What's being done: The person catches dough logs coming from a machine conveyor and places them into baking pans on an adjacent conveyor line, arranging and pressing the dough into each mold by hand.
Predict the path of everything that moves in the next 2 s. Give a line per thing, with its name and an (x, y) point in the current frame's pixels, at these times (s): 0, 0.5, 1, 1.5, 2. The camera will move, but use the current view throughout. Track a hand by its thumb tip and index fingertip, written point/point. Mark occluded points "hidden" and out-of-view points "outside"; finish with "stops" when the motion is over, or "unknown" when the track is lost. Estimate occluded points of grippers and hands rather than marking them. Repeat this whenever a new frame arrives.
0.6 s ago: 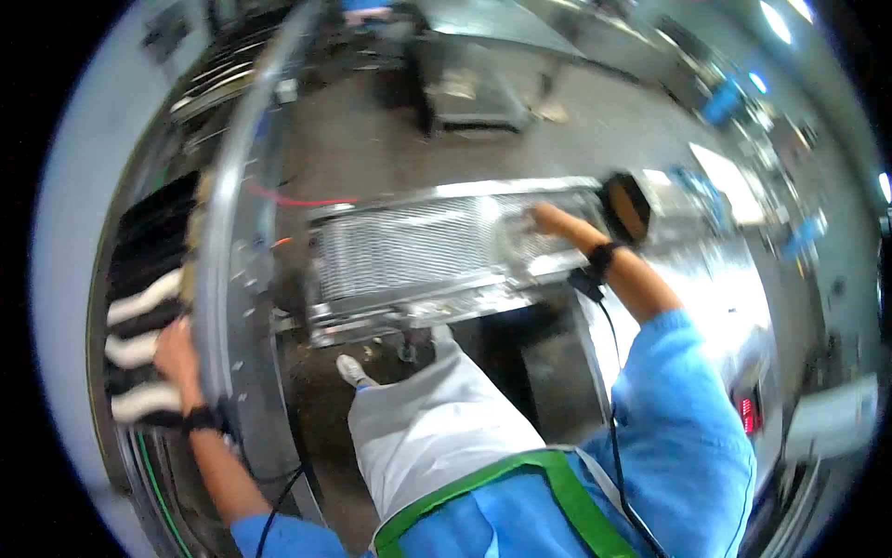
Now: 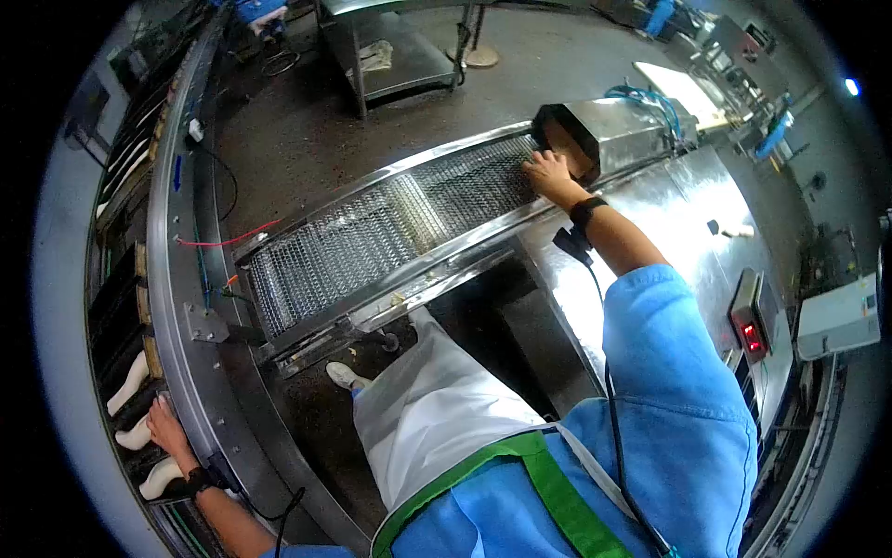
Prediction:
long white dough log: hidden (542, 150) (96, 216) (123, 386) (123, 386)
left hand: (161, 399)/(154, 401) (171, 419)/(167, 419) (172, 425)/(167, 424) (173, 432)/(169, 430) (193, 465)/(187, 465)
right hand: (534, 179)/(526, 167) (515, 131)/(518, 122) unknown

